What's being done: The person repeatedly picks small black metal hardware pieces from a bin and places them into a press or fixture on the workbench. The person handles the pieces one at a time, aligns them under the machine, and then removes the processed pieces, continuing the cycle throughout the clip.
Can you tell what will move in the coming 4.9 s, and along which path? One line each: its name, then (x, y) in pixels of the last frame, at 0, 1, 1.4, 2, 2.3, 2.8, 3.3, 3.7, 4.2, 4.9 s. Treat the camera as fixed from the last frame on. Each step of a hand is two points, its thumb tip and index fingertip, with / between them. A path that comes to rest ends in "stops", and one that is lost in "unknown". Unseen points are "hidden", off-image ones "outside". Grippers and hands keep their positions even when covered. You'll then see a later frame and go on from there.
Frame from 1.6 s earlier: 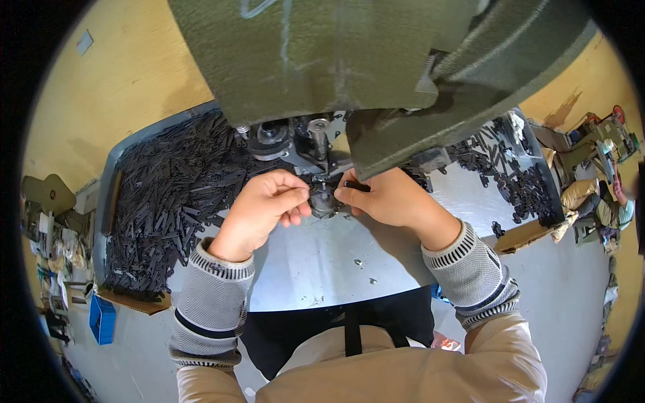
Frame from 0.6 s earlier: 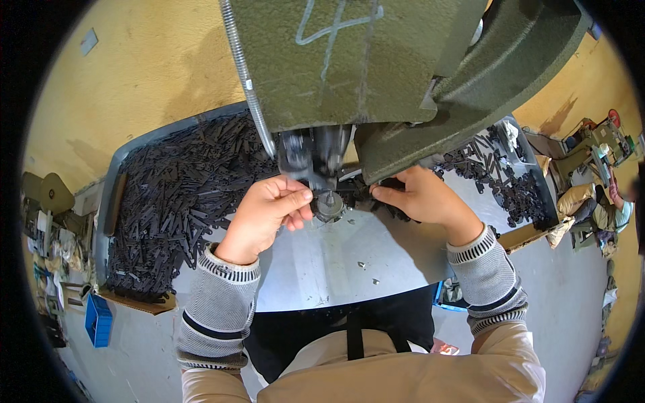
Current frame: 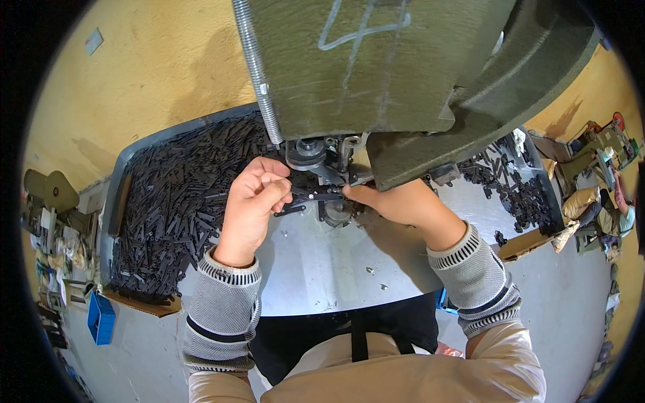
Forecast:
black metal strip: (297, 195) (315, 232) stops
small black metal plate: (329, 196) (321, 251) stops
black metal strip: (290, 211) (293, 220) (294, 230) (323, 190) (325, 195) (324, 204) (322, 192) (294, 193) (301, 206) (300, 208)
small black metal plate: hidden hidden hidden (359, 188) (352, 195) (349, 205) (350, 190) (322, 193) (329, 203) (331, 204)
left hand: (284, 181)/(285, 173) (286, 226)/(281, 218) (292, 233)/(292, 226) (318, 193)/(313, 188) (320, 206)/(315, 200) (315, 203)/(316, 205) (311, 190)/(312, 197) (277, 176)/(279, 169) (290, 189)/(291, 182) (287, 190)/(291, 182)
right hand: (351, 188)/(357, 183) (376, 170)/(365, 179) (395, 160)/(387, 160) (369, 187)/(367, 192) (364, 195)/(368, 205) (373, 193)/(377, 197) (414, 222)/(417, 216) (350, 190)/(357, 182) (380, 168)/(375, 173) (388, 165)/(382, 158)

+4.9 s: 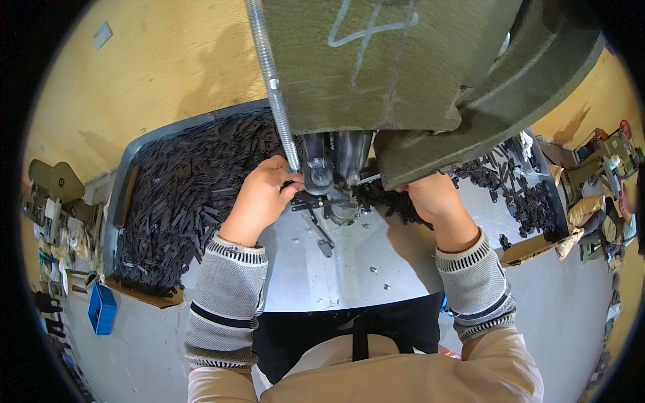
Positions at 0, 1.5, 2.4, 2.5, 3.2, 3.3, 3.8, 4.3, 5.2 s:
black metal strip: (295, 183) (338, 189) (329, 200) (329, 199) (293, 192) (295, 194) (308, 203) (306, 202) hidden
small black metal plate: hidden (358, 191) (351, 204) (353, 204) (322, 190) (324, 191) (333, 202) (333, 203) hidden
black metal strip: hidden hidden hidden hidden hidden hidden hidden (293, 191) (324, 186)
left hand: (294, 187)/(298, 179) (337, 194)/(334, 199) (319, 200)/(318, 198) (319, 200)/(317, 198) (279, 171)/(281, 163) (284, 173)/(284, 164) (294, 188)/(296, 181) (288, 194)/(288, 185) (308, 179)/(305, 179)
right hand: (395, 165)/(390, 158) (370, 191)/(372, 190) (413, 202)/(410, 193) (414, 203)/(410, 194) (348, 188)/(355, 183) (350, 187)/(355, 184) (380, 158)/(378, 142) (381, 165)/(377, 151) (371, 188)/(373, 189)

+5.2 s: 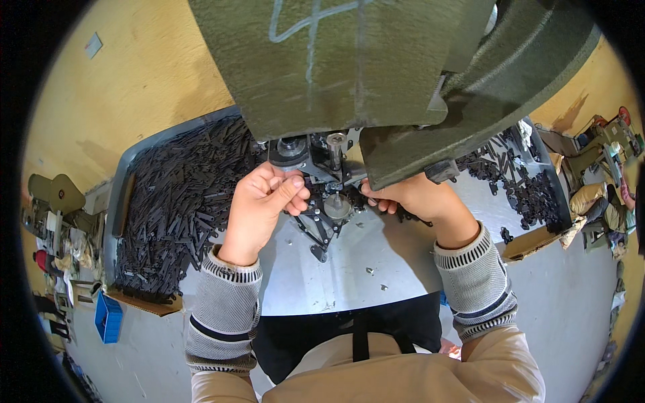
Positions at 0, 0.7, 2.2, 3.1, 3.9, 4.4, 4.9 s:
black metal strip: (315, 186) (321, 198) (298, 189) (292, 194) (299, 200) hidden hidden
small black metal plate: (356, 184) (340, 200) (325, 188) (321, 190) (326, 195) hidden hidden
left hand: (298, 180)/(296, 179) (311, 196)/(311, 195) (277, 178)/(282, 177) (274, 175)/(282, 173) (285, 184)/(288, 177) (263, 176)/(262, 171) (281, 190)/(281, 184)
right hand: (364, 186)/(366, 187) (350, 201)/(354, 204) (397, 175)/(392, 144) (383, 163)/(384, 149) (373, 170)/(375, 152) (373, 168)/(369, 147) (391, 160)/(387, 147)

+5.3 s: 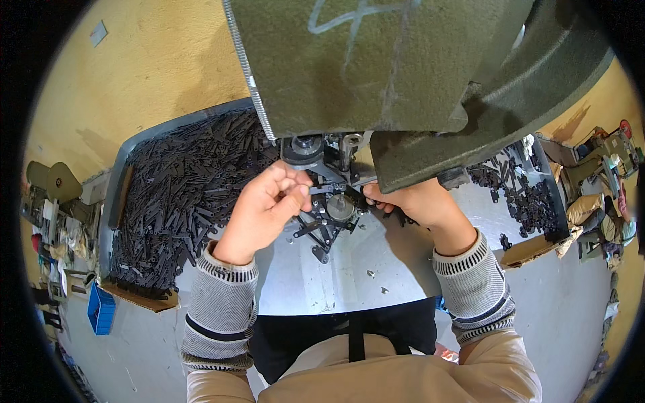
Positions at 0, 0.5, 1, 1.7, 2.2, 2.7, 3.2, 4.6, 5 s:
black metal strip: (319, 189) (329, 196) (325, 199) (305, 192) (294, 193) (306, 206) hidden hidden hidden
small black metal plate: (359, 191) (347, 200) (351, 204) (334, 196) (324, 193) (330, 200) hidden hidden hidden
left hand: (303, 188)/(304, 186) (319, 195)/(319, 197) (317, 198)/(316, 200) (287, 172)/(290, 175) (278, 173)/(282, 171) (290, 187)/(292, 183) (273, 180)/(271, 174) (328, 185)/(322, 182) (335, 193)/(321, 198)
right hand: (368, 189)/(371, 192) (353, 199)/(354, 198) (378, 184)/(378, 163) (361, 195)/(361, 173) (345, 207)/(346, 195) (393, 171)/(397, 143) (385, 168)/(387, 152) (373, 181)/(370, 175) (368, 188)/(361, 189)

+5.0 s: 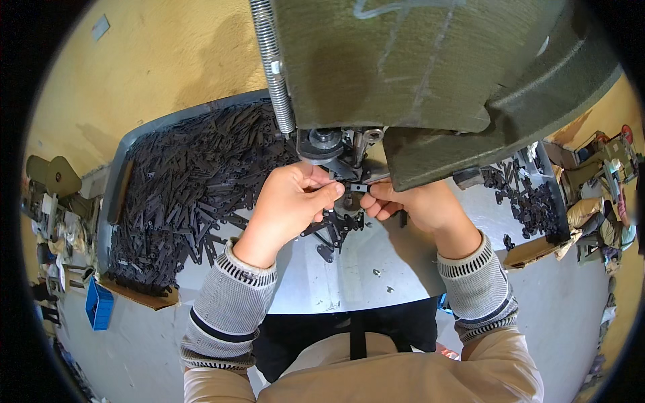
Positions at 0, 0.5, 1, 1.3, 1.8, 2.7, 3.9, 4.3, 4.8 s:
black metal strip: (347, 187) (335, 200) (335, 196) (335, 196) (334, 198) (336, 197) hidden (388, 187) hidden
small black metal plate: (366, 188) (355, 200) (362, 199) (364, 201) (363, 199) hidden (393, 187) (399, 190) (381, 193)
left hand: (342, 190)/(327, 194) (329, 200)/(328, 201) (326, 201)/(325, 201) (324, 198)/(321, 199) (324, 200)/(323, 201) (328, 198)/(327, 198) (337, 199)/(325, 194) (383, 186)/(362, 210) (363, 192)/(336, 222)
right hand: (375, 186)/(368, 187) (361, 196)/(364, 203) (385, 205)/(378, 192) (376, 210)/(372, 193) (379, 211)/(380, 195) (395, 167)/(390, 174) (404, 194)/(409, 185) (406, 195)/(412, 186) (407, 216)/(411, 206)

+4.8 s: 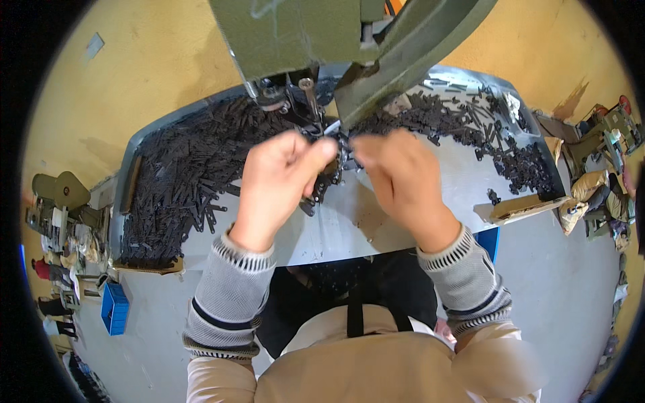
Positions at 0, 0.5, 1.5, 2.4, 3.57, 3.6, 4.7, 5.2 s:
black metal strip: hidden hidden (312, 163) (284, 154) (304, 162) (304, 163) (287, 162) hidden
small black metal plate: (346, 147) (339, 155) (337, 163) (315, 153) (323, 166) (322, 166) hidden hidden
left hand: (323, 142)/(306, 171) (304, 164)/(302, 153) (304, 160)/(302, 163) (271, 148)/(271, 143) (292, 154)/(291, 160) (292, 154)/(291, 160) (266, 152)/(265, 156) (259, 149)/(257, 149)
right hand: (365, 159)/(363, 147) (348, 156)/(347, 161) (378, 164)/(373, 160) (340, 155)/(343, 141) (338, 176)/(332, 163) (336, 176)/(330, 163) (376, 134)/(375, 119) (367, 136)/(362, 124)

